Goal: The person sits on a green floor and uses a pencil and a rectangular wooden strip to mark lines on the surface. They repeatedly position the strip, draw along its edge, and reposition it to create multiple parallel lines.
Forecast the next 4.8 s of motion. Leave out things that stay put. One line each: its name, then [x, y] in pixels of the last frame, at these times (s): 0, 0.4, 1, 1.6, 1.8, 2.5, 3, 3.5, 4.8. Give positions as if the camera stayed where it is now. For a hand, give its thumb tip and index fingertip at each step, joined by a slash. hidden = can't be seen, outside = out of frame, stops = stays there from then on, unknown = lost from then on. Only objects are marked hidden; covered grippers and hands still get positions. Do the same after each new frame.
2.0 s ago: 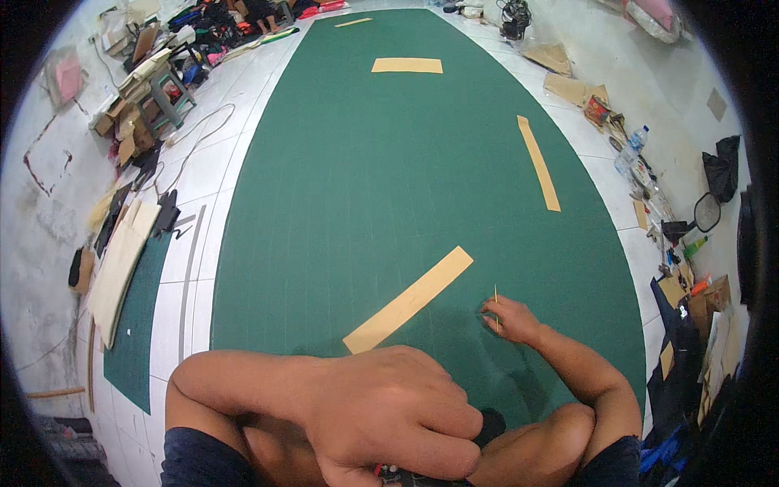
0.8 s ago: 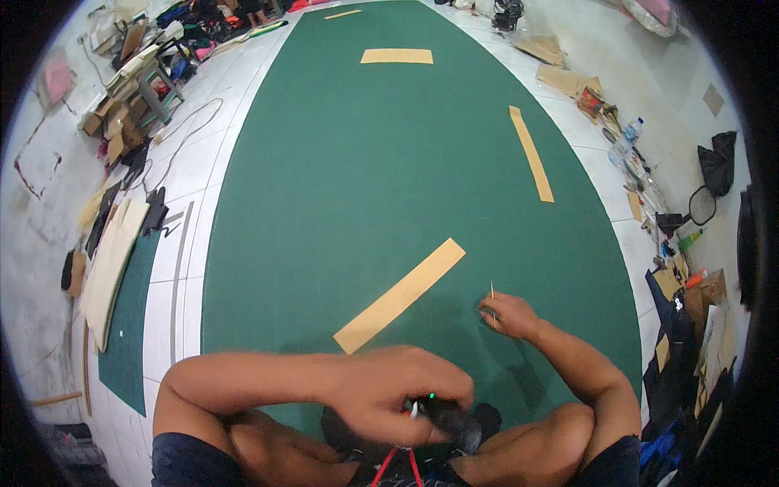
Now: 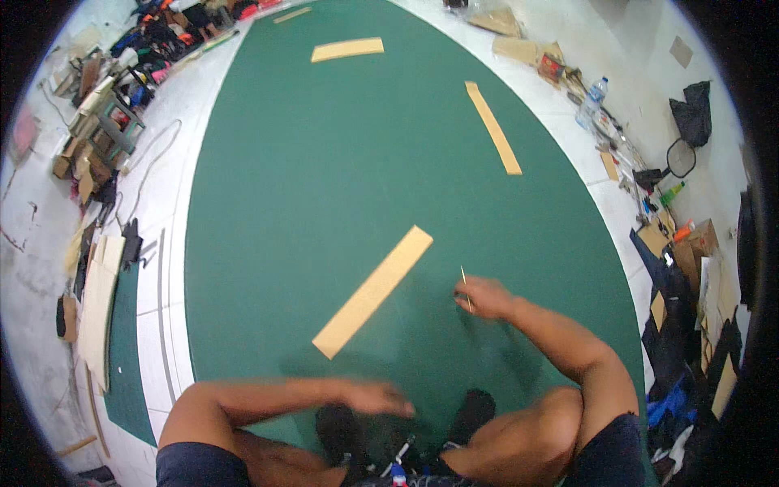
long tan rectangular template strip: [374, 292] [381, 286] [394, 304] [415, 297] [411, 297] [408, 291] stops
thin yellow pencil: [466, 286] [482, 284] [497, 270] [442, 352] stops
left hand: [406, 409]/[405, 404] [341, 351]/[344, 322] [357, 350]/[378, 314] [418, 347]/[407, 307] [405, 329]/[396, 289] [393, 296]/[383, 261] [387, 283]/[376, 242] [385, 280]/[376, 240] [387, 289]/[376, 239]
right hand: [461, 303]/[460, 295] [474, 298]/[473, 288] [486, 287]/[485, 275] [428, 364]/[426, 350] stops

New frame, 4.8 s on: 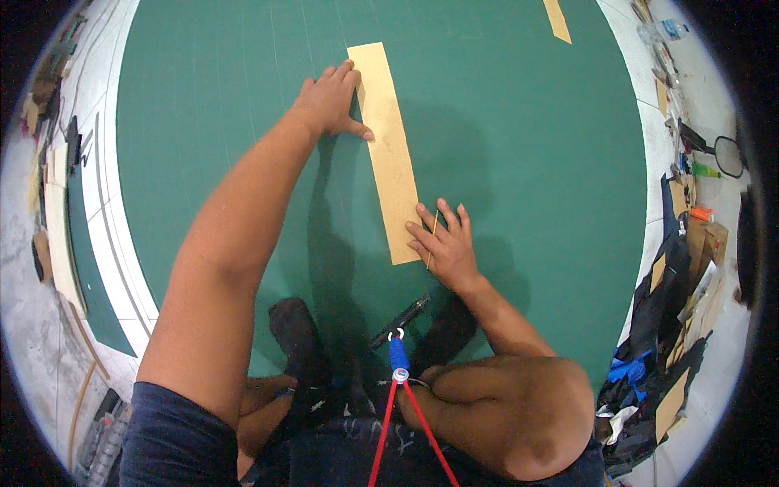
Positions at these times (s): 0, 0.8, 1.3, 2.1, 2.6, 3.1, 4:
thin yellow pencil: [433, 236] [431, 242] [433, 232] [406, 38] [399, 55] [400, 91] [403, 197]
left hand: [364, 140]/[354, 71] [366, 148]/[360, 77] [383, 149]/[375, 76] [385, 155]/[380, 75] [389, 155]/[381, 75] [382, 153]/[376, 72] [379, 207]/[371, 140]
right hand: [412, 243]/[409, 224] [412, 251]/[409, 233] [414, 242]/[412, 226] [393, 42]/[393, 38] [397, 63]/[391, 54] [400, 104]/[395, 96] [408, 216]/[399, 197]

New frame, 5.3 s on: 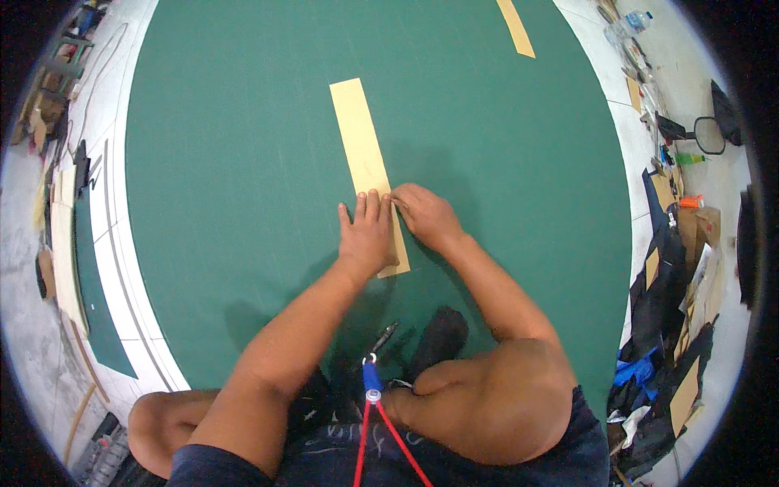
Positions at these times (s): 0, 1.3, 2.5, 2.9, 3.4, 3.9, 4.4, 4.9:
long tan rectangular template strip: [370, 175] [369, 175] [427, 189] [407, 176] [399, 172] stops
thin yellow pencil: [399, 202] [408, 259] [458, 193] [425, 248] [431, 241] stops
left hand: [392, 263]/[384, 196] [391, 260]/[384, 193] [366, 232]/[382, 205] [401, 175]/[386, 137] [378, 144]/[367, 101] [377, 140]/[367, 97] stops
right hand: [400, 204]/[395, 195] [409, 268]/[409, 261] [448, 215]/[451, 203] [415, 277]/[418, 265] [426, 261]/[423, 249] stops

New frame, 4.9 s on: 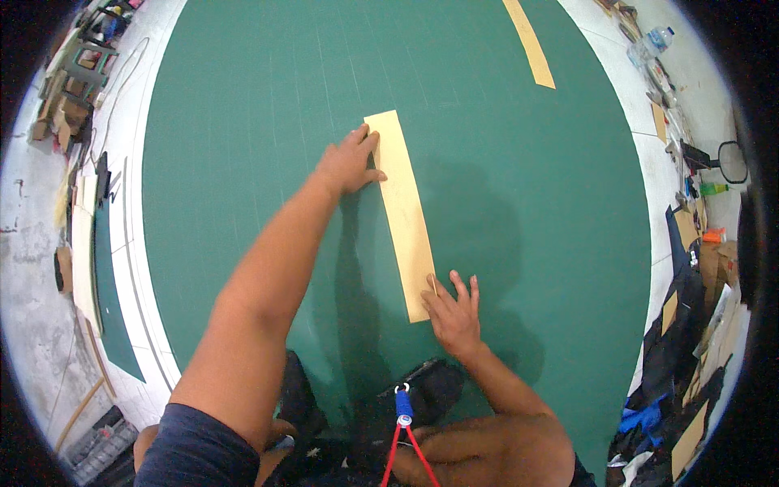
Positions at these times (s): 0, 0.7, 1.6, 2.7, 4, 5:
thin yellow pencil: [435, 287] [432, 287] [430, 289] [436, 120] [413, 165] [417, 237]
left hand: [383, 178]/[373, 133] [380, 194]/[370, 127] [378, 197]/[370, 130] [408, 205]/[394, 135] [406, 207]/[393, 136] [418, 283]/[405, 226]
right hand: [428, 307]/[425, 294] [423, 308]/[422, 293] [421, 308]/[421, 295] [431, 123]/[427, 119] [417, 172]/[408, 160] [424, 260]/[415, 241]

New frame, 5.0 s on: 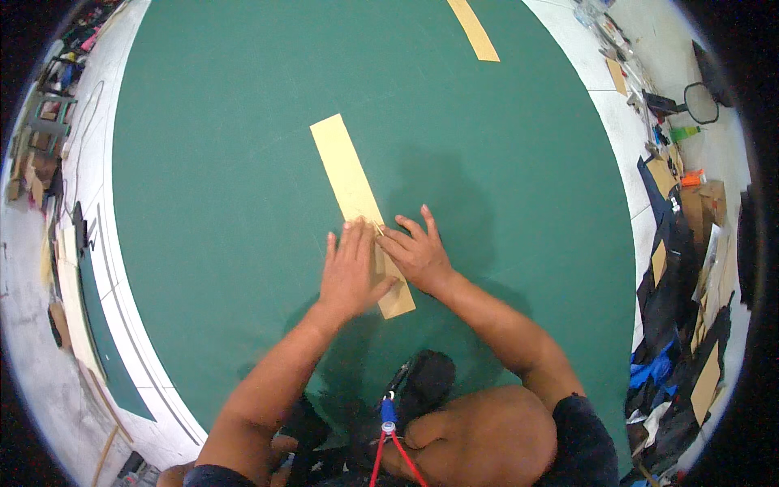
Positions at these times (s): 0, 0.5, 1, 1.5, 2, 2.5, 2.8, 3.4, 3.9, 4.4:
long tan rectangular template strip: [362, 214] [363, 213] [364, 213] [364, 213] [364, 211] [361, 213] [359, 215] [365, 228] [389, 206] [453, 175]
thin yellow pencil: [382, 233] [405, 213] [390, 215] [415, 294] [419, 290] [391, 227] [410, 197] [442, 233] [465, 237] [491, 250]
right hand: [393, 253]/[380, 236] [398, 216]/[394, 210] [391, 221]/[384, 211] [419, 301]/[411, 293] [417, 300]/[418, 293] [387, 234]/[388, 226] [397, 197]/[392, 185] [428, 247]/[435, 237] [448, 264]/[458, 250] [474, 268]/[482, 254]

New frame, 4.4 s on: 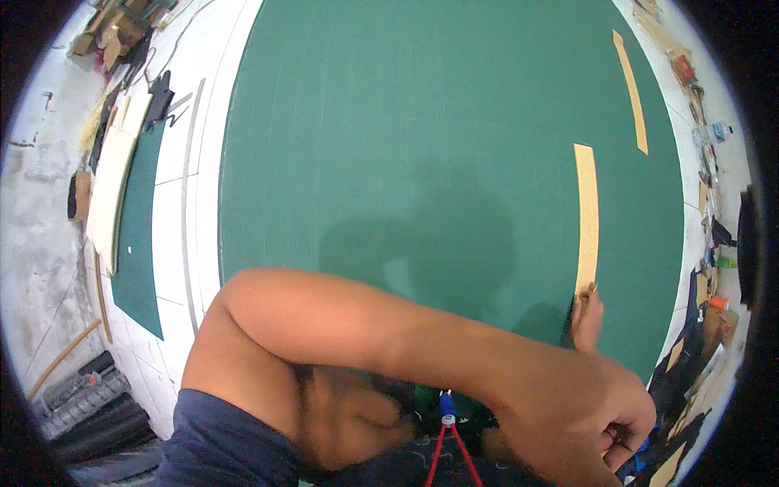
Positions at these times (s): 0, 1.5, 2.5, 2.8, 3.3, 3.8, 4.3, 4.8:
long tan rectangular template strip: [588, 222] [551, 223] stops
thin yellow pencil: [593, 290] [564, 282] stops
left hand: outside/[589, 476] [478, 268]/[472, 228] [534, 232]/[537, 175] stops
right hand: [576, 300]/[585, 290] [552, 301]/[556, 284] [547, 303]/[548, 285] [550, 298]/[549, 280] [552, 301]/[552, 287] stops

